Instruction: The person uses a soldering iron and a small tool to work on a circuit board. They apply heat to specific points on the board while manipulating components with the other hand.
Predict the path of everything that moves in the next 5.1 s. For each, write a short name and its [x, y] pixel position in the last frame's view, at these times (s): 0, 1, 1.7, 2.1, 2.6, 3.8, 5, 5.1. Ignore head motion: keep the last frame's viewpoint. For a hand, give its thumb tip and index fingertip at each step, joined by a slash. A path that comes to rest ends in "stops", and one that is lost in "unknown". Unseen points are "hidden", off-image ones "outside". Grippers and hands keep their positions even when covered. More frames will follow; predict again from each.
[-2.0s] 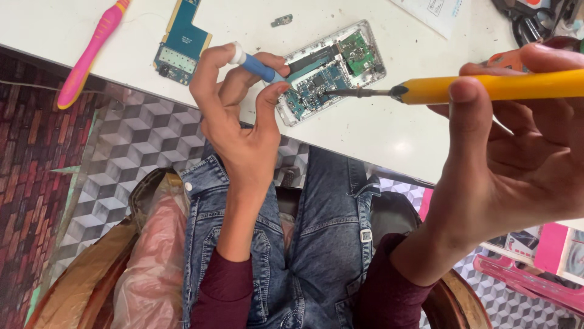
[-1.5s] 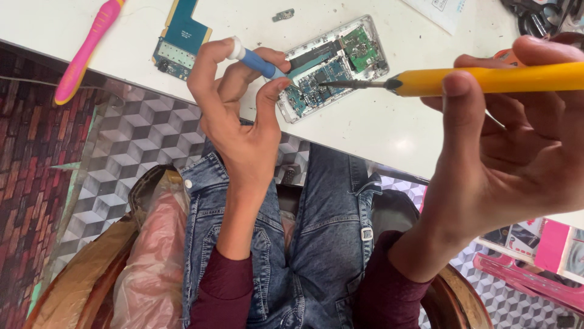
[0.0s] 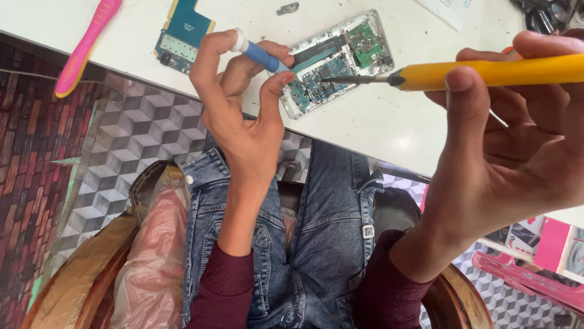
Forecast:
yellow soldering iron: [479, 73] [483, 74] [486, 115] [472, 125] [468, 124] [463, 121] [488, 97] [484, 97]
blue screwdriver with white cap: [265, 58] [265, 56] [269, 58] [274, 54] stops
left hand: [280, 66]/[233, 41] [280, 66]/[233, 43] [284, 67]/[243, 45] [286, 65]/[246, 41] [287, 64]/[246, 40] stops
right hand: [480, 79]/[521, 51] [481, 87]/[508, 67] [445, 102]/[486, 81] [441, 117]/[472, 98] [437, 122]/[488, 104] [441, 123]/[489, 113] [478, 99]/[570, 77] [480, 102]/[580, 96]

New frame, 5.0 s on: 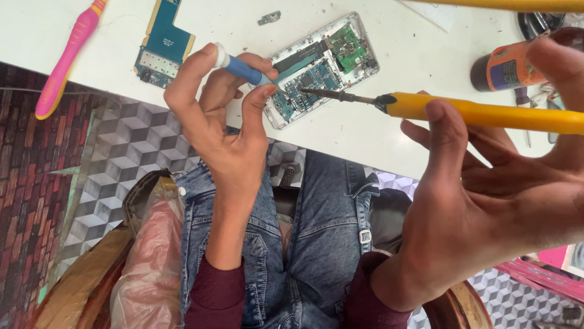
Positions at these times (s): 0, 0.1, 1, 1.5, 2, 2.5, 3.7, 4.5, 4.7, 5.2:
yellow soldering iron: [461, 111] [458, 111] [454, 100] [453, 96] [496, 117] [478, 101] [469, 11] hidden hidden hidden
blue screwdriver with white cap: [248, 72] [248, 71] [245, 73] [252, 83] [367, 54] hidden [262, 45] [214, 71] [221, 69] [195, 65]
opened phone with exposed circuit board: [319, 70] [319, 70] [319, 70] [319, 70] [319, 70] hidden [326, 38] [303, 52] stops
left hand: [266, 80]/[216, 61] [266, 80]/[216, 61] [262, 81]/[213, 61] [266, 88]/[217, 69] [349, 50]/outside [434, 37]/outside [298, 98]/outside [233, 81]/[210, 32] [224, 74]/[219, 41] [206, 68]/[198, 54]
right hand: [450, 114]/[540, 93] [453, 117]/[554, 110] [429, 94]/[453, 81] [430, 77]/[443, 70] [421, 104]/[455, 85] [424, 84]/[487, 29] [481, 26]/[490, 10] outside outside outside

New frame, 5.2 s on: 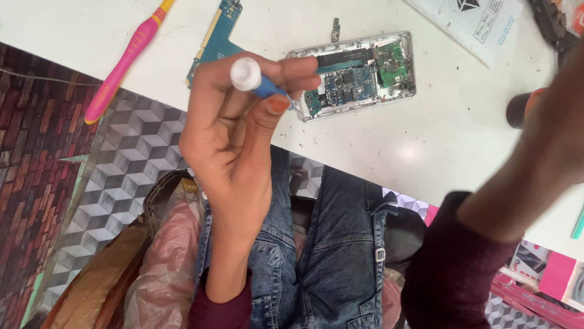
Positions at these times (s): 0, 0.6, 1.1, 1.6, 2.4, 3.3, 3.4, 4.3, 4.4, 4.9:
yellow soldering iron: hidden [478, 101] [477, 104] [468, 110] [474, 172] [451, 192] [454, 193] [462, 189] [461, 190] [475, 157]
blue screwdriver with white cap: [266, 88] [278, 90] [273, 87] [274, 85] [297, 75] [283, 71] [282, 69] [289, 66] [292, 67] [318, 46]
left hand: [275, 91]/[271, 78] [275, 87]/[286, 82] [269, 85]/[277, 80] [269, 84]/[279, 80] [294, 72]/[300, 71] [280, 73]/[290, 67] [279, 72]/[288, 64] [287, 72]/[290, 56] [292, 70]/[295, 51] [323, 47]/[335, 33]
right hand: [548, 28]/[542, 22] [517, 92]/[513, 87] [507, 105]/[508, 94] [494, 105]/[503, 96] [444, 147]/[479, 160] [426, 163]/[451, 180] [431, 162]/[455, 179] [436, 158]/[464, 174] [436, 158]/[464, 174] [441, 134]/[472, 147]

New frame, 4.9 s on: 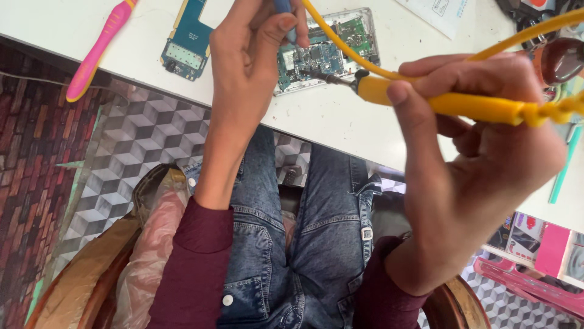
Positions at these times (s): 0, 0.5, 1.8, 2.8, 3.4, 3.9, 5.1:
yellow soldering iron: [433, 101] [441, 97] [449, 84] [460, 78] [459, 77] [459, 73] [451, 60]
blue screwdriver with white cap: [286, 13] [281, 4] [290, 2] outside [284, 5] [291, 5] [299, 27]
left hand: [290, 12]/outside [289, 4]/[297, 4] [293, 1]/outside [298, 1]/outside [294, 5]/outside [292, 9]/outside [286, 11]/outside
right hand: [402, 83]/[430, 90] [403, 81]/[428, 79] [473, 84]/[472, 70] [479, 73]/[516, 43] [479, 70]/[509, 45] [482, 75]/[507, 46] [393, 237]/[480, 49]

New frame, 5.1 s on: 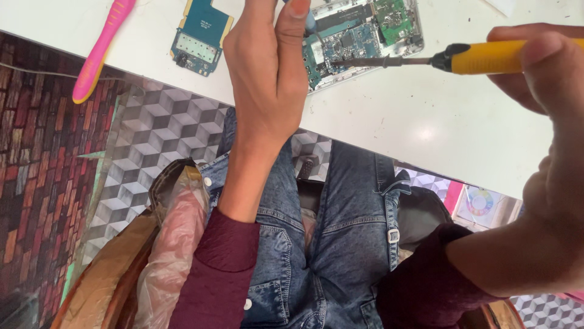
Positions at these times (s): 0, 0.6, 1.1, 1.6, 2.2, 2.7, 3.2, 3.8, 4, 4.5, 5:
yellow soldering iron: [493, 58] [523, 64] hidden hidden outside outside outside [506, 11] [497, 8] outside [517, 35]
blue screwdriver with white cap: [309, 22] [258, 44] [259, 5] outside outside [245, 3] [245, 9] [244, 6] [241, 13] [228, 19] outside
opened phone with exposed circuit board: [360, 40] [360, 40] [360, 40] [360, 40] [360, 40] [360, 40] [360, 40] [360, 40] [347, 43] [314, 10] [344, 65]
left hand: [294, 4]/outside [265, 29]/[270, 7] [265, 5]/[269, 10] [264, 2]/outside [251, 6]/[267, 10] [251, 11]/[269, 12] [253, 14]/[266, 17] [252, 18]/outside [251, 23]/outside [232, 24]/[250, 7] outside
right hand: [415, 255]/[536, 47] [561, 84]/[567, 52] outside outside outside outside outside [526, 17]/outside [523, 18]/outside [489, 5]/outside [527, 58]/[569, 20]

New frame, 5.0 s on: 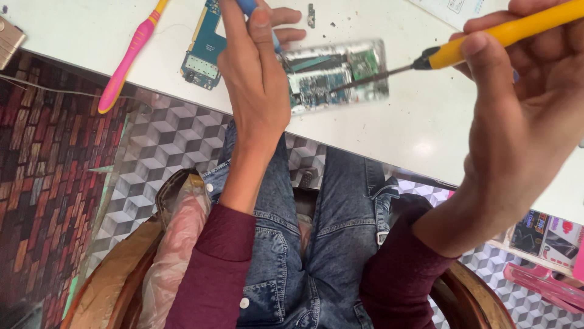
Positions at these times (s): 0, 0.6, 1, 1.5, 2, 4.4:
yellow soldering iron: [470, 46] [471, 54] [468, 63] [470, 57] [465, 58] hidden
blue screwdriver with white cap: [258, 18] [279, 25] [276, 39] [270, 45] [291, 41] [261, 28]
opened phone with exposed circuit board: [332, 76] [340, 87] [332, 91] stops
left hand: [258, 17]/outside [275, 20]/outside [270, 23]/[285, 21] [250, 20]/[271, 28] [292, 36]/[301, 36] [266, 32]/[275, 33]
right hand: [480, 65]/[508, 33] [487, 65]/[507, 34] [475, 80]/[499, 57] [473, 82]/[507, 53] [470, 83]/[500, 51] unknown

